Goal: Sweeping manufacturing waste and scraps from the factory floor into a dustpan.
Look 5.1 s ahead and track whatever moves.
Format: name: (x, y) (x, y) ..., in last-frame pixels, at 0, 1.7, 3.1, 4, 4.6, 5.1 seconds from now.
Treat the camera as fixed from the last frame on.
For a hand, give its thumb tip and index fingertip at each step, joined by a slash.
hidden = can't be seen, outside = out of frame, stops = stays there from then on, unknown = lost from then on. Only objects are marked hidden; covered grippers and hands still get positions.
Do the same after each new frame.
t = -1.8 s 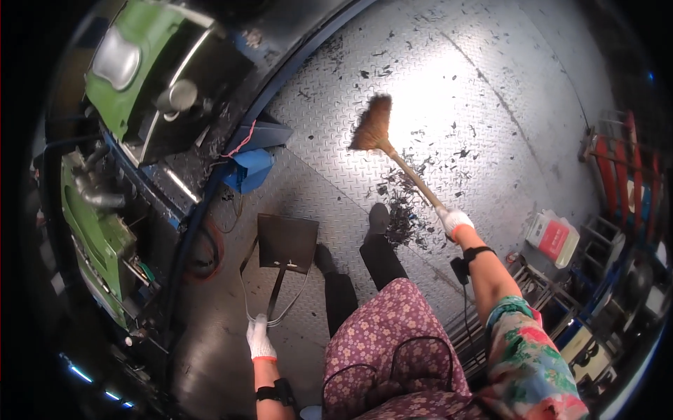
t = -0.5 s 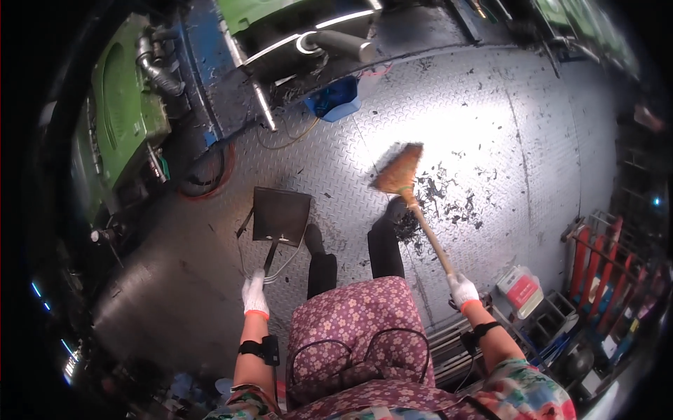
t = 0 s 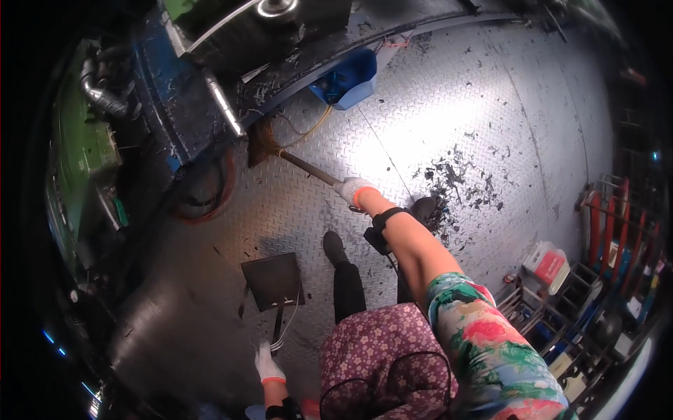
straw broom with wooden handle: (288, 157) (503, 139) (564, 149) (577, 96) (581, 100) (606, 139)
black long-handled dustpan: (273, 285) (462, 115) hidden (529, 57) (529, 57) hidden
left hand: (261, 341)/(264, 337) (456, 120)/(433, 123) (548, 83)/(537, 82) (561, 69)/(554, 70) (585, 78)/(580, 78) (586, 76)/(581, 74)
right hand: (337, 187)/(347, 193) (521, 182)/(516, 190) (576, 173)/(570, 181) (595, 121)/(590, 125) (591, 119)/(587, 122) (612, 152)/(609, 155)

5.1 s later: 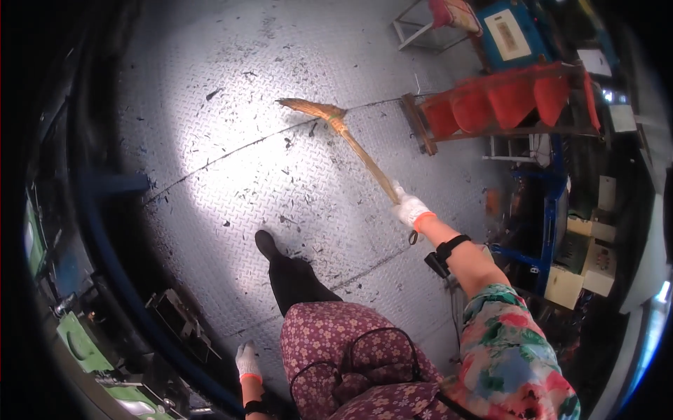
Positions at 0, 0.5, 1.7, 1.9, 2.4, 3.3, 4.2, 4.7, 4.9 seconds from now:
straw broom with wooden handle: (348, 138) (327, 144) outside outside outside hidden hidden hidden hidden
left hand: (251, 345)/(252, 344) (220, 263)/(223, 267) (185, 60)/(185, 68) (144, 3)/(145, 9) unknown
right hand: (395, 209)/(394, 187) (380, 193)/(376, 175) outside outside outside unknown

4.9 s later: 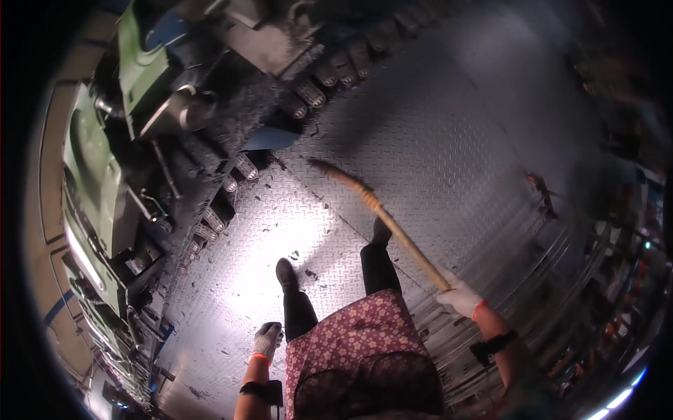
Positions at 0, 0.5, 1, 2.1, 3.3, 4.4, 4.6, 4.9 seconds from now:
straw broom with wooden handle: (383, 213) (354, 195) (308, 230) (320, 277) (299, 366) (222, 366) (196, 349) (184, 318)
left hand: (277, 326)/(279, 326) (251, 339)/(255, 339) (225, 360)/(228, 361) (227, 365)/(228, 363) (207, 391)/(208, 389) (208, 395)/(211, 394) stops
right hand: (438, 291)/(436, 261) (373, 272)/(381, 241) (335, 301)/(337, 274) (323, 324)/(331, 306) (301, 408)/(310, 395) (244, 404)/(246, 389) (230, 387)/(226, 372) (204, 343)/(201, 328)

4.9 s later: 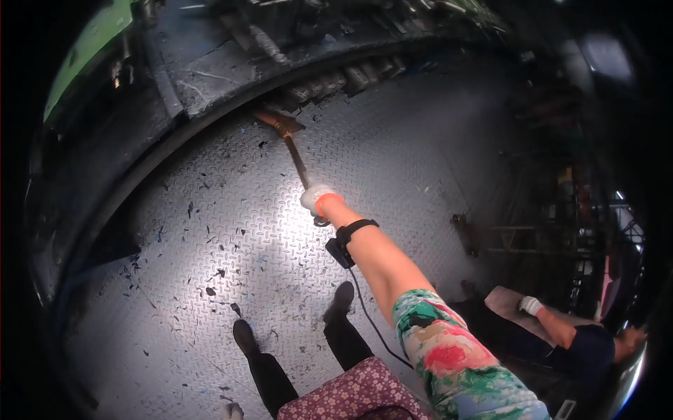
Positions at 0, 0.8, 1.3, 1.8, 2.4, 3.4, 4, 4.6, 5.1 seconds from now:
straw broom with wooden handle: (290, 144) (361, 239) (325, 339) (279, 382) (172, 397) (177, 356) (245, 278) (181, 307) (128, 336)
left hand: (234, 410)/(231, 406) (191, 417)/(193, 415) outside outside outside outside outside outside outside
right hand: (302, 204)/(297, 183) (359, 309)/(358, 283) (375, 406)/(369, 382) outside/(325, 409) outside outside/(230, 394) (275, 358)/(278, 330) (235, 383)/(225, 354) (178, 399)/(165, 372)

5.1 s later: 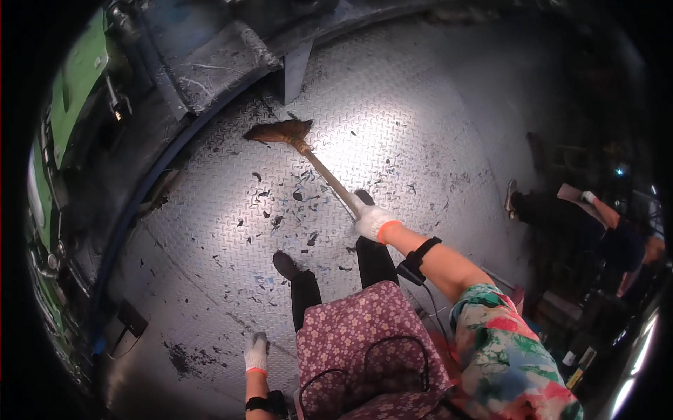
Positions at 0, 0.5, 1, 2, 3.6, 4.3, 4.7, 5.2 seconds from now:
straw broom with wooden handle: (311, 157) (357, 180) (392, 230) (409, 282) (240, 328) (213, 341) (335, 281) (268, 346)
left hand: (263, 333)/(267, 334) (228, 338)/(230, 339) (250, 334)/(249, 335) (301, 333)/(297, 331) (252, 389)/(255, 389) (259, 400)/(262, 400) (246, 386)/(248, 384) (241, 396)/(243, 393)
right hand: (367, 222)/(353, 194) (365, 255)/(371, 228) (404, 313)/(408, 287) (402, 355)/(404, 332) (281, 372)/(278, 348) (263, 371)/(249, 348) (339, 333)/(350, 309) (311, 398)/(311, 376)

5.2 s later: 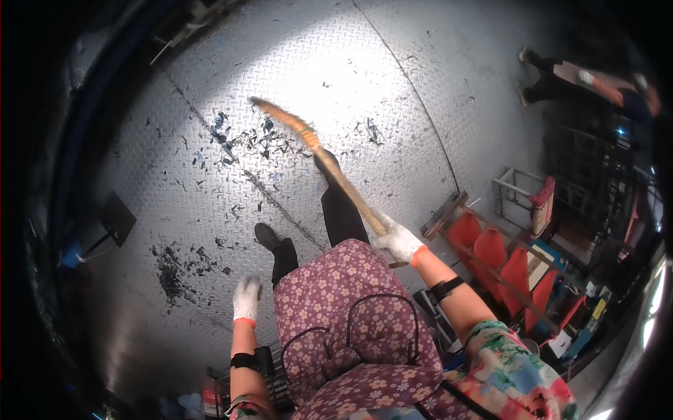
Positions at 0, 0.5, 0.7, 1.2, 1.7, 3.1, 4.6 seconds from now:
straw broom with wooden handle: (321, 154) (297, 197) (240, 243) (244, 211) (430, 92) (435, 33) (314, 10)
left hand: (255, 279)/(258, 278) (230, 329)/(233, 329) (244, 316)/(248, 316) (237, 333)/(239, 335) (234, 256)/(236, 258) (322, 199)/(324, 202) (250, 261)/(257, 260)
right hand: (379, 245)/(376, 211) (298, 271)/(311, 241) (282, 304)/(277, 269) (272, 270)/(266, 242) (429, 176)/(439, 159) (442, 81)/(441, 68) (341, 74)/(355, 50)

